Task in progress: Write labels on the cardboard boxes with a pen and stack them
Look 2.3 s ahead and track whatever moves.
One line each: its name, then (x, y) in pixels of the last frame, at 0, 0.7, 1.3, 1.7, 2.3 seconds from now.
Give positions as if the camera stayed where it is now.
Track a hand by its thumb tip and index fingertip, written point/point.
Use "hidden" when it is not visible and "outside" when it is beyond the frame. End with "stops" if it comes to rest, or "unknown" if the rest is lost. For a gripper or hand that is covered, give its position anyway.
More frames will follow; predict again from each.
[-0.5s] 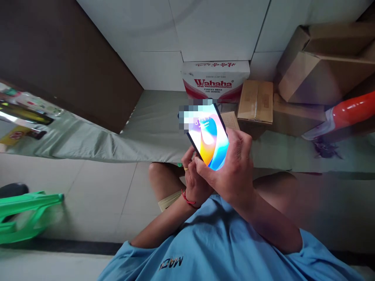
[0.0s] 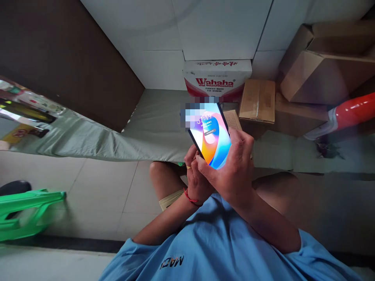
cardboard box with green print: (231, 122) (208, 134) (189, 139) (187, 146) (192, 146)
black smartphone: (209, 133) (294, 157) (286, 152) (281, 150) (282, 150)
left hand: (214, 163)/(201, 150) (203, 157)/(193, 149) (179, 145)/(173, 127) (166, 142)/(166, 145) (167, 145)/(171, 147)
right hand: (201, 156)/(225, 128) (281, 162)/(305, 160) unknown

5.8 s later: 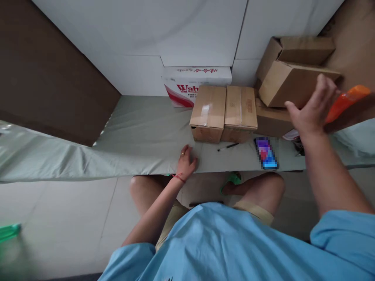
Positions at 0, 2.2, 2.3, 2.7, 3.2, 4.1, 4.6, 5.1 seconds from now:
plain brown cardboard box: (296, 84) (201, 165) (202, 165) (195, 168) (204, 169) (193, 181) (204, 168) (203, 170)
left hand: (196, 157)/(194, 147) (178, 167)/(181, 159) (179, 167)/(182, 160) (156, 171)/(162, 168) (180, 179)/(175, 163) (156, 176)/(159, 171) (183, 205)/(186, 187) (184, 202)/(185, 178)

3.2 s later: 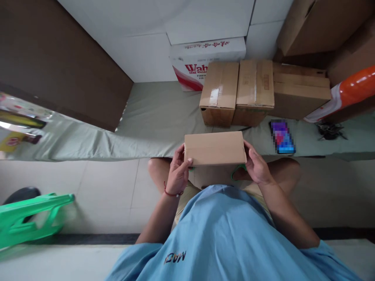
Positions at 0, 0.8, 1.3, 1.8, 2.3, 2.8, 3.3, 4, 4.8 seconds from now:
plain brown cardboard box: (214, 149) (202, 155) (215, 148) (215, 151) (209, 149) (210, 139) (214, 148) (213, 145) (211, 146)
left hand: (191, 158)/(187, 144) (170, 156)/(172, 152) (195, 179)/(197, 163) (196, 177)/(196, 154) (190, 166)/(181, 154) (192, 166)/(178, 156) unknown
right hand: (248, 149)/(240, 138) (207, 181)/(192, 165) (249, 148)/(242, 147) (244, 154)/(241, 154) (240, 166)/(240, 150) (251, 163)/(251, 148) (236, 161)/(236, 149) (250, 159)/(244, 152) (249, 141)/(246, 141)

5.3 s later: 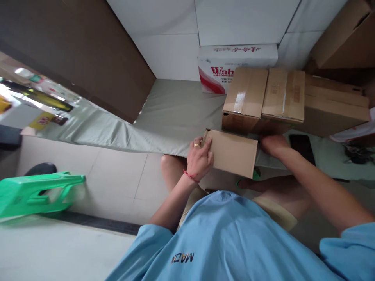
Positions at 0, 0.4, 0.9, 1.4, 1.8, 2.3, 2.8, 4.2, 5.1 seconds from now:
plain brown cardboard box: (231, 154) (238, 159) (237, 162) stops
black and white pen: (289, 142) (322, 146) (230, 125) (224, 130) (224, 130) (225, 130) (228, 129) (221, 123) (226, 120)
left hand: (208, 152)/(211, 138) (214, 157)/(216, 143) (215, 156)/(213, 141) stops
right hand: (262, 144)/(259, 143) (297, 142)/(298, 145) (220, 126)/(221, 132) (215, 130)/(216, 136) (215, 131)/(216, 136) (218, 131)/(218, 137) (221, 130)/(221, 135) (212, 129)/(215, 129) (217, 125)/(219, 127)

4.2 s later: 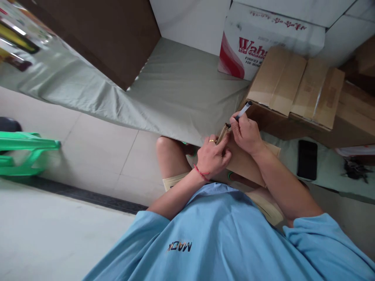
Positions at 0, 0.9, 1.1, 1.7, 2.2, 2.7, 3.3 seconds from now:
black and white pen: (240, 113) (248, 111) (248, 111) (242, 116) (244, 116) (254, 113) (298, 166)
right hand: (230, 119)/(230, 119) (238, 115)/(237, 118) (239, 115)/(237, 117) (232, 120)/(231, 122) (233, 119)/(232, 121) (242, 114)/(238, 116) (289, 161)/(290, 170)

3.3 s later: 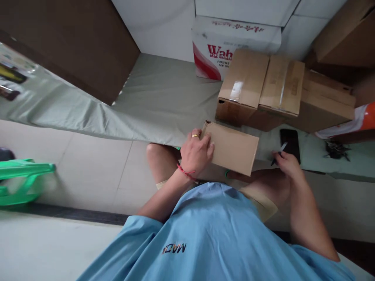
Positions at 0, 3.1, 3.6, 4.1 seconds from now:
black smartphone: (290, 144) (301, 152) (294, 148) (295, 150)
plain brown cardboard box: (230, 148) hidden hidden (237, 160)
black and white pen: (279, 153) (264, 141) stops
right hand: (272, 150)/(275, 158) (288, 155)/(307, 155) (285, 144)/(301, 149) (255, 162)/(255, 150)

